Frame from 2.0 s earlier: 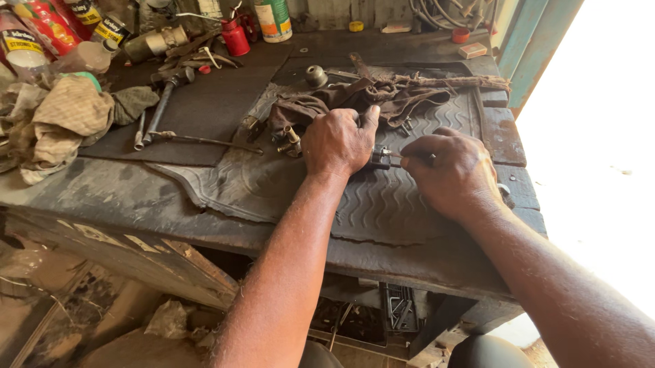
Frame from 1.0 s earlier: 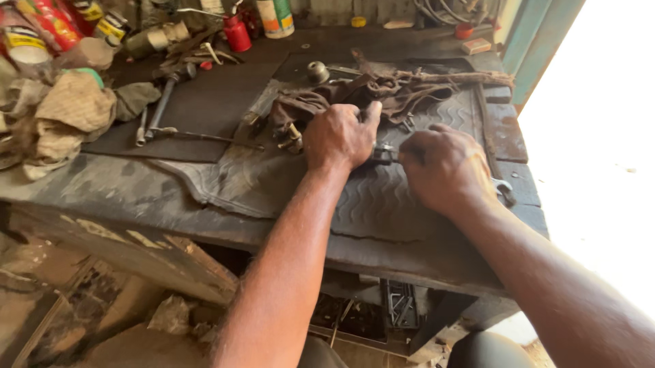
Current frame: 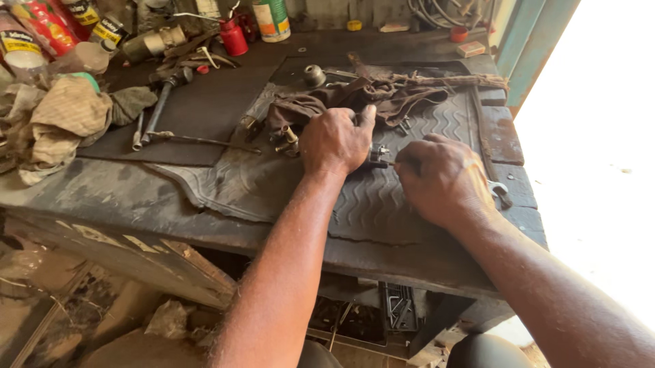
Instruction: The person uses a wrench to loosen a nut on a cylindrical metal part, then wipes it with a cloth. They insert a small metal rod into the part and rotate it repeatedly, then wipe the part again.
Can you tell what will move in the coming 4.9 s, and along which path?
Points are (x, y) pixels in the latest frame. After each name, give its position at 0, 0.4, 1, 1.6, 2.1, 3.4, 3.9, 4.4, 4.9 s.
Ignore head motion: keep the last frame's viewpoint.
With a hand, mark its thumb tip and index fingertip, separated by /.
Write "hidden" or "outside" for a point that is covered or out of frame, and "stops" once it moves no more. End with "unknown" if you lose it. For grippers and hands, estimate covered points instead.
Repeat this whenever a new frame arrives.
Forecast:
right hand: (401, 162)/(402, 157) (405, 163)/(406, 158) (402, 159)/(405, 155) (405, 160)/(405, 156) (403, 162)/(403, 158) (397, 169)/(398, 161) (394, 180)/(392, 173) (409, 171)/(411, 163) (412, 178)/(406, 169)

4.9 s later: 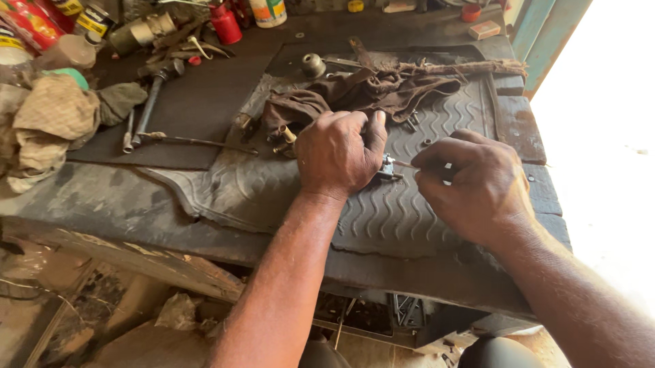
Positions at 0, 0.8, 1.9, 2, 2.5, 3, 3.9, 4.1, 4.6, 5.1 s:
cylindrical metal part (solenoid): (383, 168) (370, 170) (353, 152) (353, 152) (356, 149) (359, 146) (336, 192) (338, 190) (355, 192) (326, 193)
brown cloth rag: (363, 96) (363, 96) (377, 91) (345, 70) (482, 82) (463, 114) (388, 154) (389, 157) (399, 134) (379, 159)
thin metal rod tool: (406, 165) (440, 167) hidden hidden hidden (458, 179) stops
left hand: (382, 114)/(363, 138) (372, 111)/(361, 139) (300, 72)/(288, 72) (289, 25)/(275, 29) (464, 101)/(457, 74) (357, 175)/(357, 133) (353, 217)/(346, 175) (356, 217)/(347, 171) (363, 216)/(351, 174) (355, 205)/(348, 176)
right hand: (422, 180)/(415, 170) (418, 166)/(421, 145) (411, 175)/(410, 160) (415, 167)/(415, 150) (447, 120)/(465, 78) (514, 97)/(493, 104) (410, 199)/(394, 180) (413, 190)/(402, 172) (409, 153)/(395, 155) (383, 206)/(378, 201)

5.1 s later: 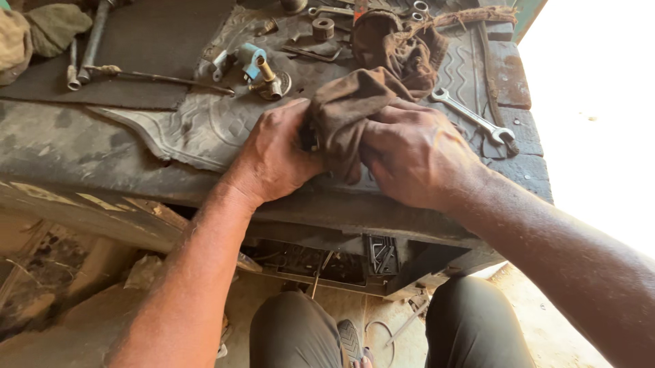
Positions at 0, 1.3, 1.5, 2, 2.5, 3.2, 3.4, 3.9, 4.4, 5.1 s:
cylindrical metal part (solenoid): (311, 137) (327, 131) (338, 133) (308, 126) (333, 134) (333, 136) (322, 137) (316, 138) (317, 133) (288, 106)
brown cloth rag: (374, 92) (391, 80) (387, 66) (376, 82) (395, 80) (427, 59) (391, 70) (382, 77) (388, 93) (401, 63)
left hand: (341, 150)/(334, 118) (344, 159)/(322, 92) (346, 159)/(322, 83) (343, 150)/(320, 75) (352, 157)/(339, 112) (346, 162)/(332, 106) (339, 151)/(330, 117) (337, 150)/(324, 120) (337, 144)/(329, 112) (310, 124)/(283, 80)
right hand: (370, 149)/(366, 145) (399, 139)/(393, 148) (396, 100)/(398, 115) (375, 151)/(362, 150) (402, 149)/(395, 142) (452, 72)/(450, 50) (388, 151)/(379, 138) (338, 179)/(348, 127) (327, 199)/(333, 125) (370, 146)/(359, 126)

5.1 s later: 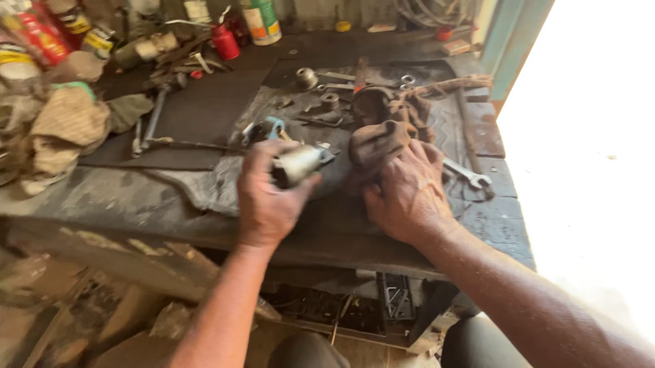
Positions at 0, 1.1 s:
cylindrical metal part (solenoid): (300, 165) (338, 193)
left hand: (318, 177)/(295, 145) (355, 207)/(340, 172)
right hand: (369, 193)/(359, 178) (360, 205)/(354, 169)

